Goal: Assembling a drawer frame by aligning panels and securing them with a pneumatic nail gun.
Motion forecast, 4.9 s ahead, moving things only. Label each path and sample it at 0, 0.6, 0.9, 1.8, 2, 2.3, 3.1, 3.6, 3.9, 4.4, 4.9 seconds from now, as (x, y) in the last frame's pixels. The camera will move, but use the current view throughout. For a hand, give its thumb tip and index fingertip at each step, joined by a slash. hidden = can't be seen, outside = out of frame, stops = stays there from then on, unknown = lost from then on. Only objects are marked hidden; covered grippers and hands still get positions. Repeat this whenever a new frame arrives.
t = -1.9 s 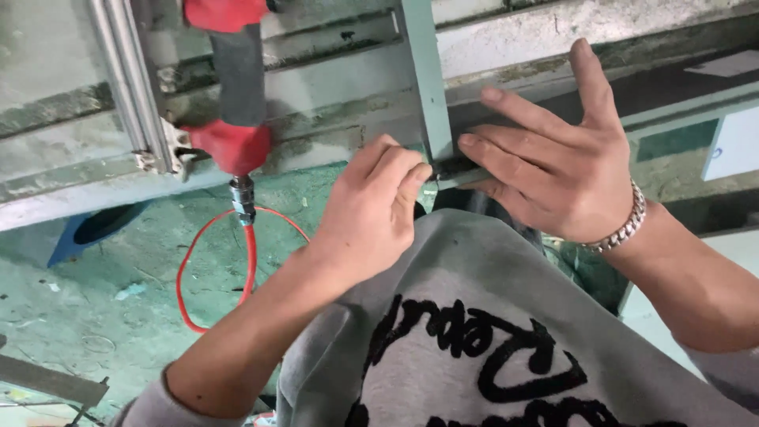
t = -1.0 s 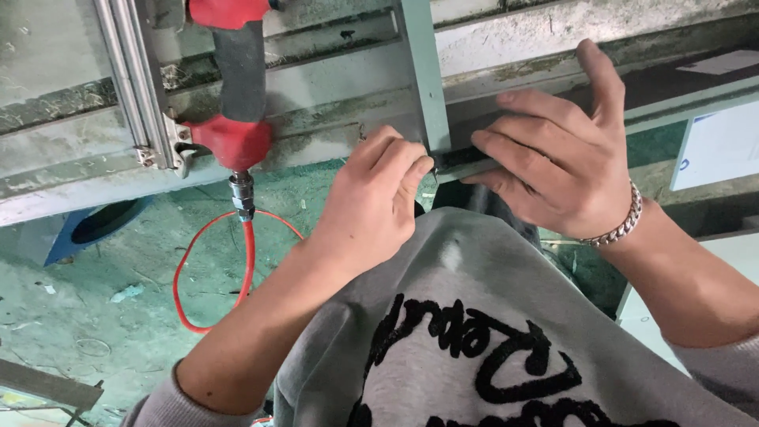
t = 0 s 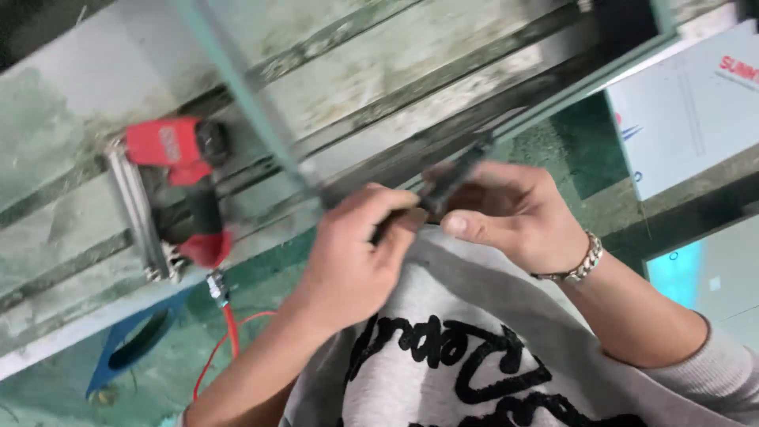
dark drawer frame with green edges: (439, 65) (439, 65) (434, 30) (404, 39) (401, 41) (401, 40) (401, 36) (409, 27) (405, 28) (404, 26) (424, 13)
short steel ruler: (454, 178) outside outside hidden hidden hidden hidden hidden hidden hidden outside
left hand: (410, 214)/(417, 204) (731, 26)/(721, 27) (624, 80)/(611, 61) (594, 115)/(578, 105) (589, 121)/(577, 106) (589, 121)/(578, 105) (590, 123)/(578, 107) (598, 114)/(587, 99) (590, 118)/(583, 100) (589, 120)/(581, 100) (621, 103)/(596, 85)
right hand: (449, 221)/(430, 187) (755, 6)/outside (693, 7)/(704, 24) outside outside outside (649, 9)/outside (658, 6)/outside (645, 17)/outside (650, 12)/outside outside

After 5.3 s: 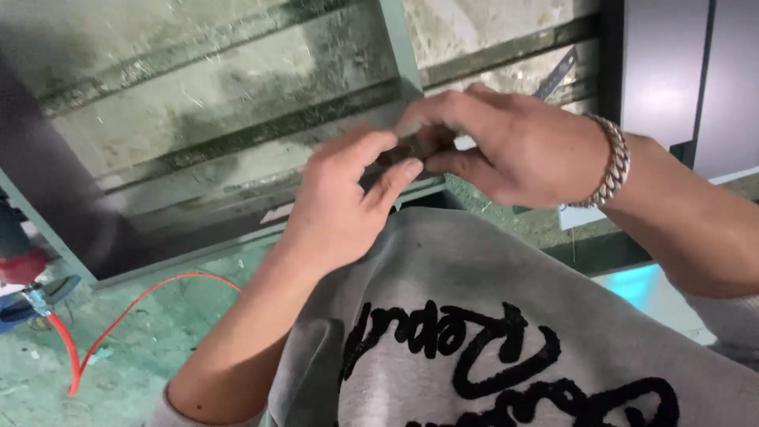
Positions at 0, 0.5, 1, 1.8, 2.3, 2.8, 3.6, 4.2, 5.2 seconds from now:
flat metal scraper blade: (433, 140) (426, 171) (430, 164) (428, 168) (429, 167) (433, 167) (438, 166) (441, 174) (455, 172)
left hand: (412, 161)/(406, 147) (392, 181)/(400, 171) (412, 181)/(414, 170) (417, 188)/(415, 178) (418, 188)/(416, 178) (419, 188)/(421, 177) (421, 195)/(431, 176) (421, 197)/(435, 179) (425, 197)/(439, 179)
right hand: (441, 163)/(410, 121) (457, 154)/(452, 153) (453, 160)/(451, 151) (452, 158)/(455, 160) (450, 157)/(453, 159) (458, 154)/(461, 159) (464, 157)/(461, 160) (465, 162)/(464, 165) (480, 166)/(478, 171)

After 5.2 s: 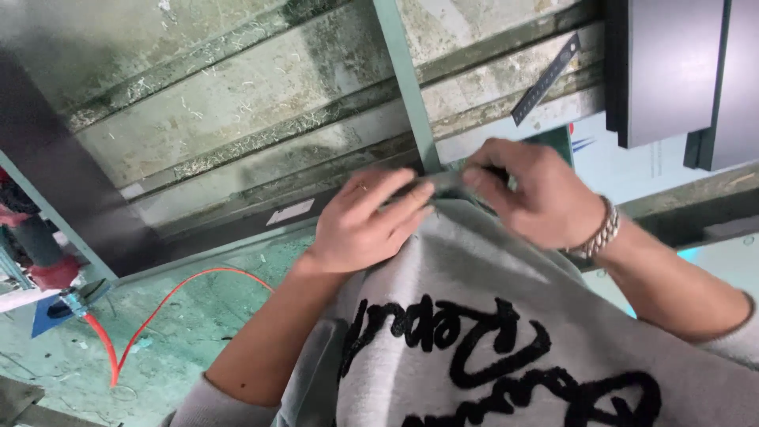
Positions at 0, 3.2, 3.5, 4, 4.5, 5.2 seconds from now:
dark drawer frame with green edges: (231, 119) (147, 200) (211, 138) (250, 93) (212, 232) (211, 293)
flat metal scraper blade: (444, 181) hidden outside (29, 121) (186, 266) (211, 301)
left hand: (415, 207)/(427, 190) (202, 316)/(184, 318) (9, 173)/outside (41, 162)/(52, 157) (164, 300)/(173, 296) (188, 304)/(192, 307)
right hand: (469, 175)/(467, 179) (229, 15)/outside (385, 205)/(468, 148) (445, 50)/outside (296, 209)/(240, 161) (226, 311)/(226, 287)

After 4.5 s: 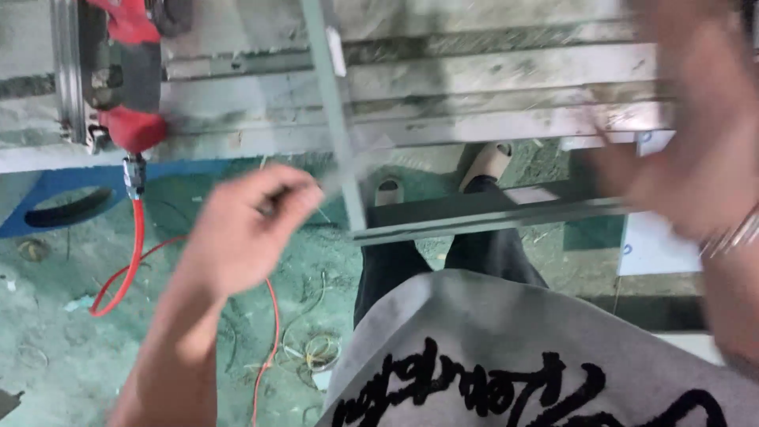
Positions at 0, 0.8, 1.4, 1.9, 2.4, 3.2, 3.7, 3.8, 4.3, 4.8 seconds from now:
dark drawer frame with green edges: (534, 89) (415, 194) (397, 191) (459, 164) (546, 103) (663, 84) outside stops
flat metal scraper blade: (353, 166) (359, 218) (367, 222) (288, 151) (526, 83) outside outside outside (756, 163) outside
left hand: (316, 197)/(320, 198) (336, 213)/(333, 219) (337, 222)/(332, 238) (248, 185)/(258, 199) (484, 120)/(466, 132) outside/(757, 139) (728, 163)/(729, 165) (721, 168)/(730, 169) (734, 192)/(757, 167) (739, 175)/outside
right hand: (597, 107)/outside (370, 236)/(379, 208) (376, 242)/(390, 191) (366, 216)/(364, 228) (550, 209)/(552, 217) (725, 191)/outside outside outside outside outside

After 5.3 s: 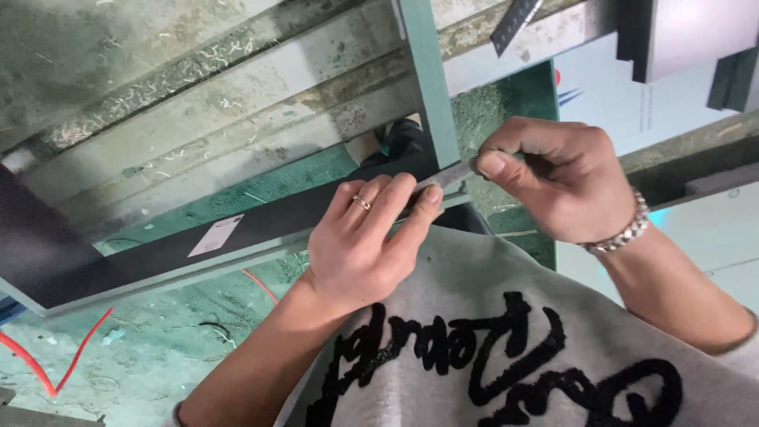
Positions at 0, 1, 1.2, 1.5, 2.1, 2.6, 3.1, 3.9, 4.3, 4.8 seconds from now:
dark drawer frame with green edges: (225, 136) (225, 136) (225, 136) (225, 136) (225, 136) (225, 136) (225, 136) (110, 87) (45, 37) (67, 131)
flat metal scraper blade: (448, 177) (448, 178) (446, 180) (448, 181) (449, 195) (454, 186) (456, 189) outside outside hidden
left hand: (437, 199)/(435, 191) (406, 214)/(436, 196) (410, 215)/(438, 195) (417, 213)/(437, 195) (416, 214)/(435, 195) (429, 214)/(443, 198) (431, 215)/(445, 200) (452, 210)/(468, 193) (471, 194)/(475, 193) (387, 273)/(382, 276)
right hand: (485, 161)/(482, 172) (484, 157)/(481, 172) (482, 159)/(481, 182) (482, 160)/(479, 181) (480, 178)/(477, 200) (486, 159)/(483, 180) (487, 169)/(484, 188) (538, 18)/(523, 27) (574, 19)/outside (349, 253)/(324, 212)

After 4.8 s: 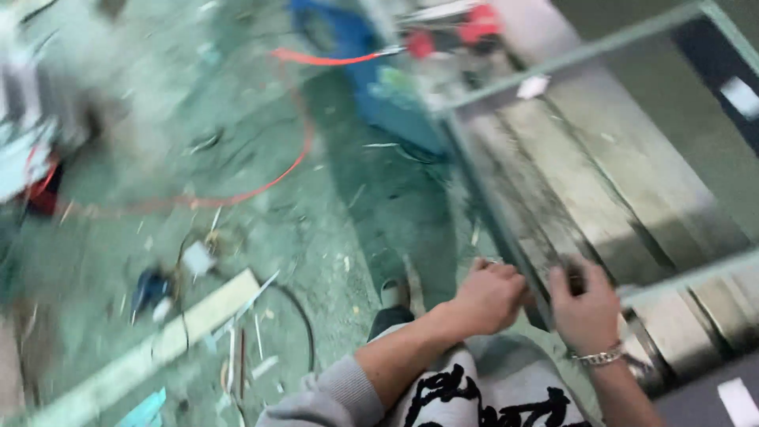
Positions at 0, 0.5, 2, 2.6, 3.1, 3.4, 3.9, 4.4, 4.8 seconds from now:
left hand: (527, 297)/(512, 297) (213, 353)/(230, 365) outside outside outside outside outside outside outside
right hand: (556, 271)/(567, 256) (248, 354)/(243, 346) outside outside outside outside outside outside outside

